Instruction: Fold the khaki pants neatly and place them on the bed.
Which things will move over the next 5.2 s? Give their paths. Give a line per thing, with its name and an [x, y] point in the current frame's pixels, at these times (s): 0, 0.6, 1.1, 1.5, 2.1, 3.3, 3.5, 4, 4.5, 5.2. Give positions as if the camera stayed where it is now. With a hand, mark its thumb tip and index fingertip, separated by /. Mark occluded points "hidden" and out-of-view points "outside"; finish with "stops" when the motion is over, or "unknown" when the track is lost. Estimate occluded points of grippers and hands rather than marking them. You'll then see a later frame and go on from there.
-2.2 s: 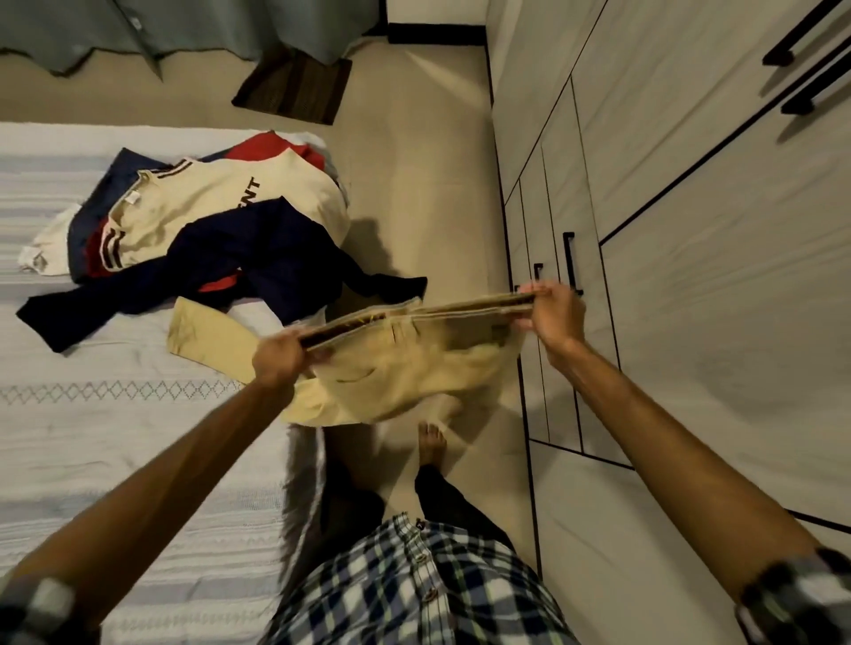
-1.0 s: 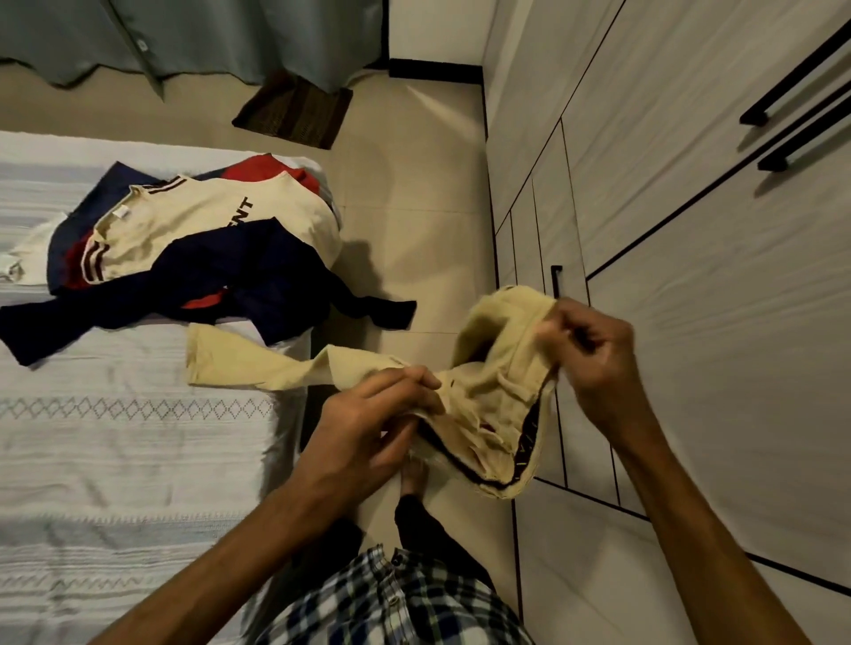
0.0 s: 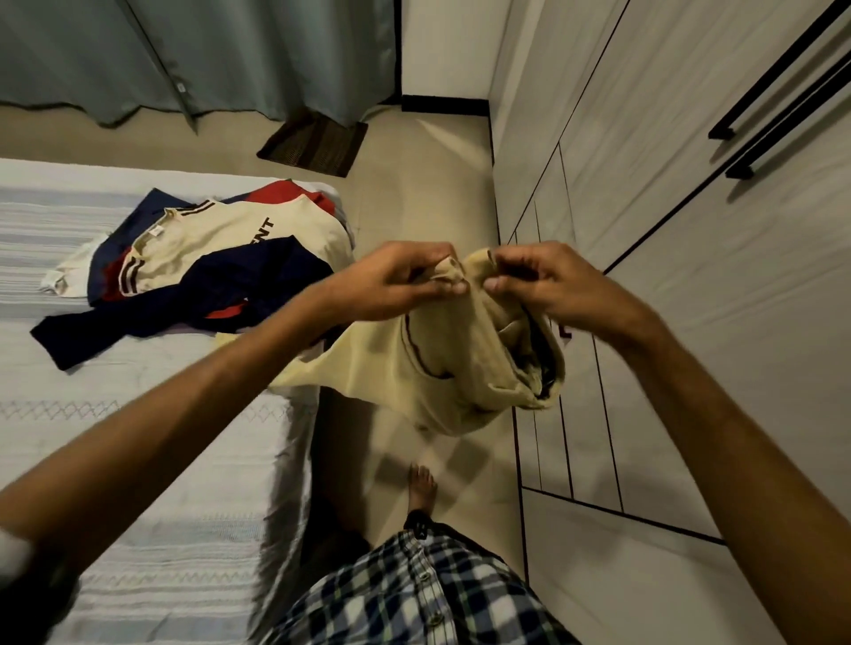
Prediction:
khaki pants: [439, 366] [459, 287] [518, 261] [534, 286] [479, 235] [586, 237] [580, 241] [553, 244] [558, 266] [462, 309]
left hand: [459, 293]/[455, 296] [520, 143]/[520, 142] [475, 154]/[438, 161] [502, 168]/[463, 164] [538, 110]/[481, 88] [553, 79]/[529, 119] [537, 118]/[521, 127] [509, 102]/[497, 123] [527, 179]/[530, 147] [488, 209]/[479, 204]
right hand: [491, 284]/[473, 280] [592, 268]/[586, 231] [619, 176]/[632, 162] [616, 215]/[617, 211] [589, 186]/[585, 178] [671, 77]/[694, 56] [671, 98]/[680, 77] [652, 141]/[661, 118] [630, 145]/[648, 130] [512, 254]/[517, 257]

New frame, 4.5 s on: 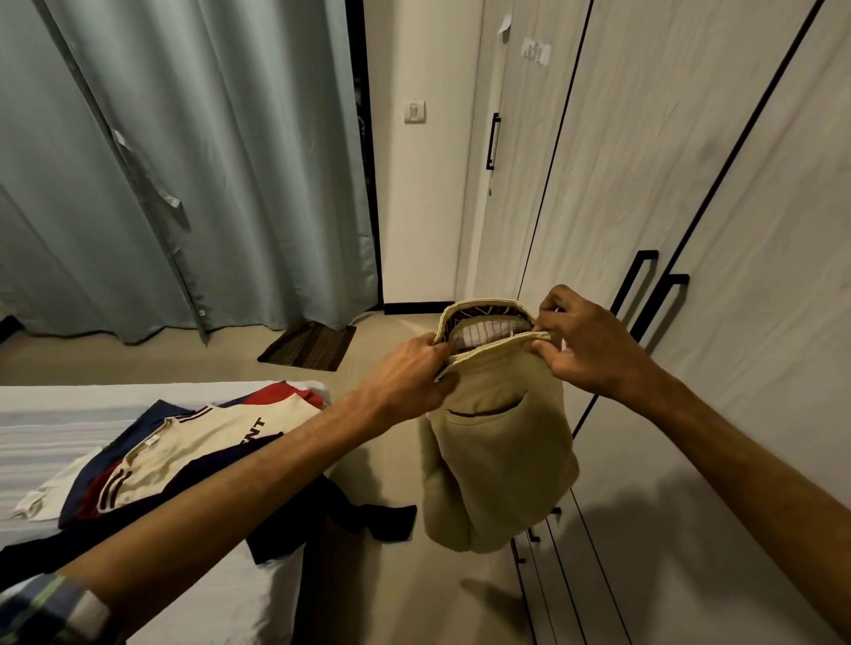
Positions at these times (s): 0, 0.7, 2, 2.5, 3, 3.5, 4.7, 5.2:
khaki pants: [499, 446] [424, 491] [504, 515] [481, 506] [446, 496] [475, 528] [140, 388] outside
left hand: [460, 380]/[461, 356] [436, 404]/[429, 400] [418, 435]/[420, 424] [434, 432]/[426, 426] [395, 426]/[380, 417] [418, 455]/[422, 427] outside outside
right hand: [526, 353]/[537, 341] [462, 438]/[468, 440] [485, 448]/[483, 427] [492, 434]/[495, 434] [460, 429]/[454, 425] [455, 451]/[463, 441] outside outside

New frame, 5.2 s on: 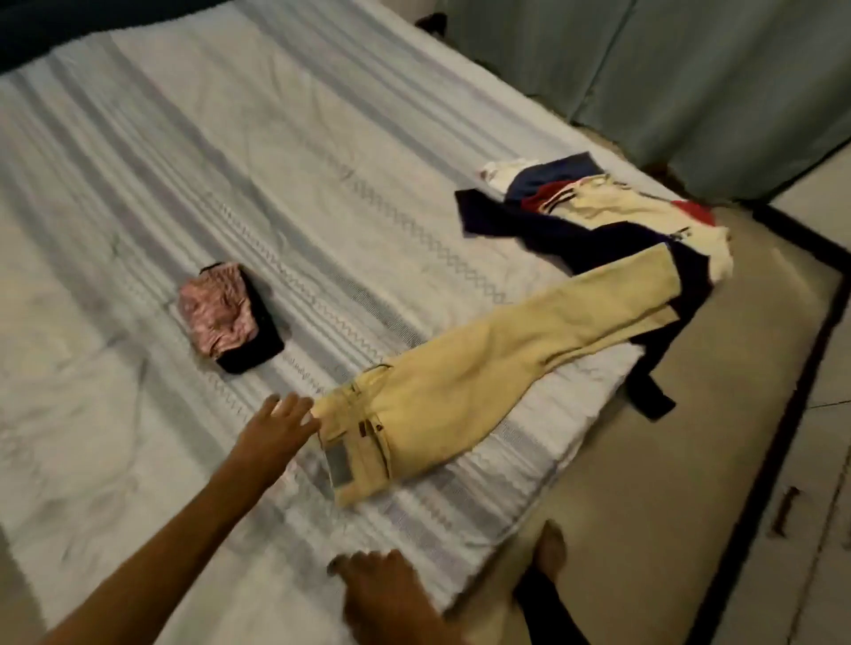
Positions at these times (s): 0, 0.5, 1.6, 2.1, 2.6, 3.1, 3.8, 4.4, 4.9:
khaki pants: [485, 366] [485, 366] [515, 340] [537, 336] [555, 323] [563, 319] [564, 319] [546, 333] [637, 309]
left hand: [269, 477]/[295, 446] [289, 525]/[283, 505] [527, 380]/[519, 386] [530, 384]/[530, 390] [576, 356]/[573, 359] [575, 354]/[566, 358] [554, 351]/[539, 359] [588, 324]/[576, 330] [653, 327]/[629, 326]
right hand: [362, 594]/[359, 563] [402, 546]/[393, 540] [622, 304]/[618, 309] [659, 314]/[655, 311] [672, 309]/[680, 315] [663, 282]/[652, 284] [674, 243]/[678, 234] [580, 305]/[569, 302] [645, 253]/[630, 264]

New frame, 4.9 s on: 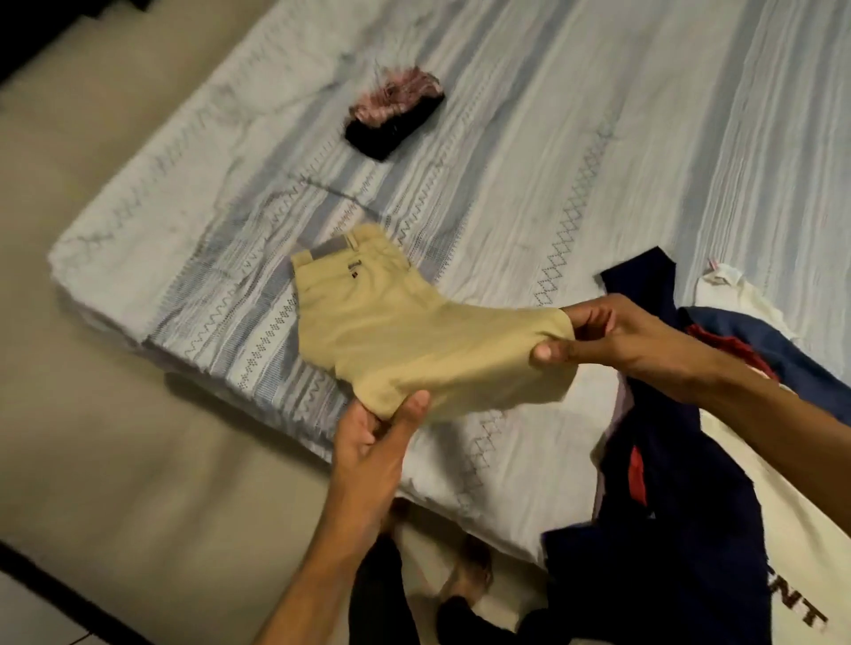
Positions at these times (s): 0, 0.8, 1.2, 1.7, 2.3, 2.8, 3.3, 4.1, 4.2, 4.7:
khaki pants: [425, 346] [496, 278] [467, 338] [466, 326] [464, 337] [463, 334] [464, 340] [461, 369] [457, 380] [456, 386]
left hand: [426, 398]/[418, 365] outside [458, 191]/[453, 179] [448, 235]/[448, 237] [448, 291]/[443, 293] [436, 222]/[434, 218] [455, 189]/[443, 193] [421, 365]/[424, 350] [411, 438]/[419, 422] [425, 484]/[430, 465]
right hand: [545, 358]/[526, 352] outside [509, 186]/[506, 187] [481, 257]/[487, 252] [498, 287]/[498, 294] [501, 210]/[504, 214] [495, 192]/[504, 193] [517, 387]/[517, 364] [512, 450]/[505, 426] [502, 488]/[502, 461]

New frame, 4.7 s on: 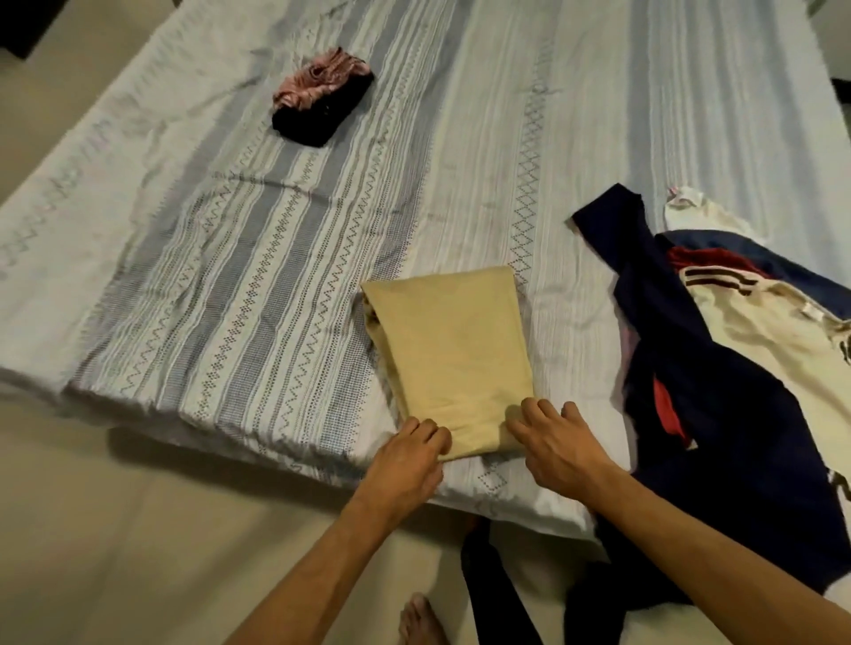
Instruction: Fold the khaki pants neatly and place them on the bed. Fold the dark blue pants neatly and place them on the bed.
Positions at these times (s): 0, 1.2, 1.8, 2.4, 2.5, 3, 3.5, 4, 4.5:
khaki pants: [449, 362] [451, 201] [453, 290] [430, 142] [420, 125] [412, 125] stops
dark blue pants: [725, 419] [725, 419] [725, 419] [725, 419] [725, 419] [725, 419] [706, 452] [642, 461] [716, 527]
left hand: [444, 470]/[445, 446] [408, 200]/[405, 171] [421, 224]/[411, 235] [381, 62]/[368, 63] [374, 68]/[348, 49] [387, 219]/[389, 203] [538, 257]/[537, 259] [749, 385]/[751, 321] outside
right hand: [531, 452]/[523, 423] [547, 194]/[533, 159] [479, 215]/[487, 227] [442, 43]/[453, 56] [440, 62]/[453, 86] [448, 247]/[455, 221] [627, 306]/[636, 282] [787, 358]/[794, 397] outside

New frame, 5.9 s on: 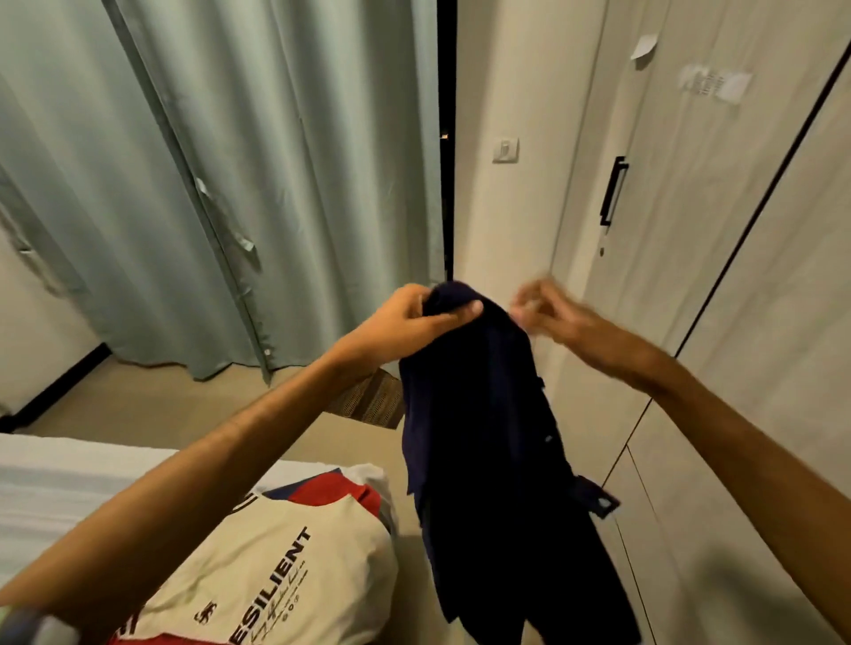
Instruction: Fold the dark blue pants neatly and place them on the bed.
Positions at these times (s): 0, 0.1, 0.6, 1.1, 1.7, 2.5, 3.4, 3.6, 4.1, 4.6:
dark blue pants: [492, 465] [485, 454] [470, 389] [504, 409] [514, 439] [493, 416] [510, 403] [521, 442] [513, 417] [503, 413]
left hand: [480, 310]/[464, 327] [463, 278]/[461, 294] [396, 310]/[406, 293] [415, 397]/[432, 386] [411, 433]/[428, 384] [389, 343]/[360, 353] [382, 313]/[372, 316] [412, 400]/[403, 402] [502, 432]/[496, 440] [516, 470]/[509, 457]
right hand: [513, 311]/[508, 311] [537, 417]/[524, 421] [544, 384]/[532, 387] [554, 315]/[557, 306] [625, 307]/[609, 321] [629, 343]/[608, 352] [582, 320]/[602, 336] [572, 363]/[588, 376] [523, 420]/[541, 442] [512, 459]/[506, 483]

